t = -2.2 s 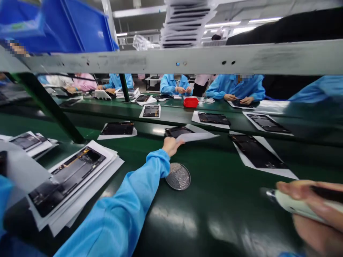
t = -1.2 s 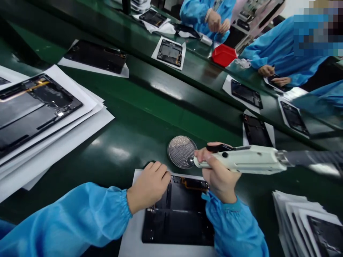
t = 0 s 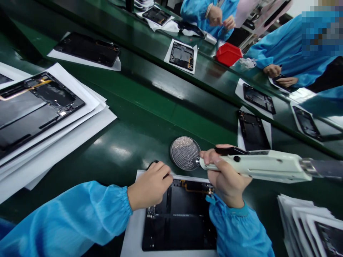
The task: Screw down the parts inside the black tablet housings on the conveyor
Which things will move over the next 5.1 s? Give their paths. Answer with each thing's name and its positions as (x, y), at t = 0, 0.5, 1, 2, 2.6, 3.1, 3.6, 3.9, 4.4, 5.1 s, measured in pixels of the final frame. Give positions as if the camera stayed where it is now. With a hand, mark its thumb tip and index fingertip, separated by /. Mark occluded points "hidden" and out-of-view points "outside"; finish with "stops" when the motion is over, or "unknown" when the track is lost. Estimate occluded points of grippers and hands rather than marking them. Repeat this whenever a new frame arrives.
white electric screwdriver: (256, 165) (268, 211) (256, 208) (254, 209) (264, 208) (289, 187) (253, 192) (243, 190) (238, 190) (239, 191)
left hand: (160, 181)/(169, 182) (177, 188)/(178, 186) (178, 191)/(176, 194) (178, 189)/(177, 193) (173, 183)/(171, 182) (145, 202)/(154, 182) (173, 179)/(173, 178) (174, 178)/(173, 177) (177, 188)/(172, 184) (180, 196)/(177, 188)
right hand: (216, 155)/(222, 148) (220, 194)/(228, 179) (213, 198)/(220, 183) (214, 200)/(219, 183) (221, 192)/(227, 178) (241, 175)/(240, 158) (208, 177)/(214, 170) (203, 176)/(208, 168) (200, 179)/(204, 170) (198, 178)/(203, 170)

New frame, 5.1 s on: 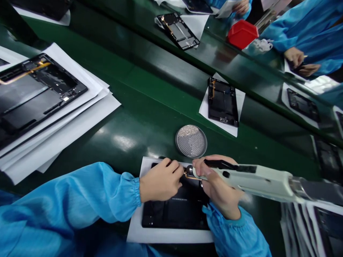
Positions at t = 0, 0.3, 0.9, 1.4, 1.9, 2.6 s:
white electric screwdriver: (247, 180) (248, 180) (254, 158) (252, 158) (253, 157) (261, 173)
right hand: (204, 166)/(209, 159) (202, 168)/(207, 163) (217, 150)/(226, 140) (211, 152)/(218, 142) (211, 151)/(217, 142) (224, 162)/(232, 152)

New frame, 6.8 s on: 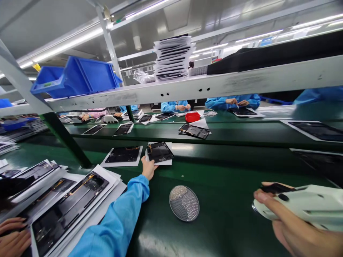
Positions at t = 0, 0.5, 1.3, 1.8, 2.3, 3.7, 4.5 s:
white electric screwdriver: (303, 207) (260, 202) (216, 197) (213, 198) (213, 199) (207, 214) (196, 213)
black tablet housing on white paper: (160, 152) (229, 195) outside outside outside outside outside
left hand: (154, 153)/(152, 153) (202, 194)/(204, 179) (177, 252)/(176, 254) (181, 248)/(180, 256) (182, 245)/(181, 253) (189, 245)/(188, 251) outside

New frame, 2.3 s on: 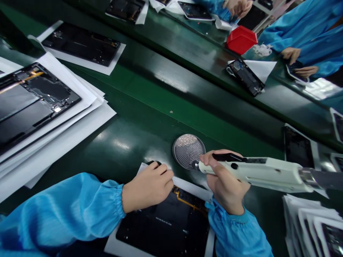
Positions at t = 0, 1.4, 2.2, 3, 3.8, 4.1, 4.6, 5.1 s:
white electric screwdriver: (253, 172) (260, 204) (237, 194) (267, 192) (255, 170) (254, 170) (255, 171) (266, 195)
black tablet housing on white paper: (165, 221) (167, 219) (158, 214) (162, 211) stops
left hand: (169, 180)/(165, 184) (174, 178)/(169, 179) (174, 191)/(170, 187) (172, 189)/(174, 179) (174, 194)/(177, 179) (173, 195)/(176, 180) (172, 194)/(176, 180) (171, 192)/(172, 181)
right hand: (210, 159)/(217, 153) (209, 180)/(217, 172) (195, 178)/(201, 169) (218, 175)/(229, 164) (215, 158)/(223, 151) (214, 157)/(222, 153) (214, 158)/(222, 152) (221, 179)/(229, 167)

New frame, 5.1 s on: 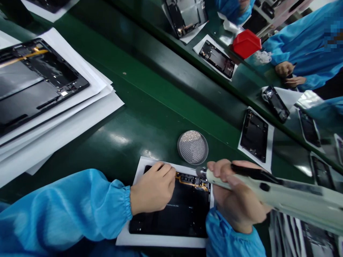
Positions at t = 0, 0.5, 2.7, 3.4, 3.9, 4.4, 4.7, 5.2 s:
white electric screwdriver: (273, 193) (244, 190) outside outside outside (330, 200) (262, 160) (256, 158)
black tablet housing on white paper: (170, 204) (166, 205) hidden (156, 68) stops
black tablet housing on white paper: (255, 136) (255, 136) (255, 136) (261, 123) (280, 140) (197, 203) (182, 199) (180, 199)
right hand: (229, 177)/(238, 165) (201, 177)/(208, 167) outside outside unknown

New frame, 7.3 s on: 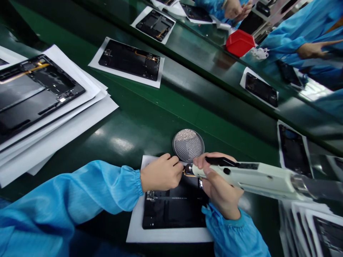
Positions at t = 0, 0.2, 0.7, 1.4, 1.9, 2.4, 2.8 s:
white electric screwdriver: (247, 178) (245, 178) (247, 170) (250, 159) (256, 161) (243, 183) (242, 182)
left hand: (180, 173)/(175, 172) (180, 173)/(176, 172) (180, 176)/(179, 171) (181, 189)/(181, 172) (180, 188)/(180, 174) (178, 182)/(175, 177) (178, 182)/(175, 178)

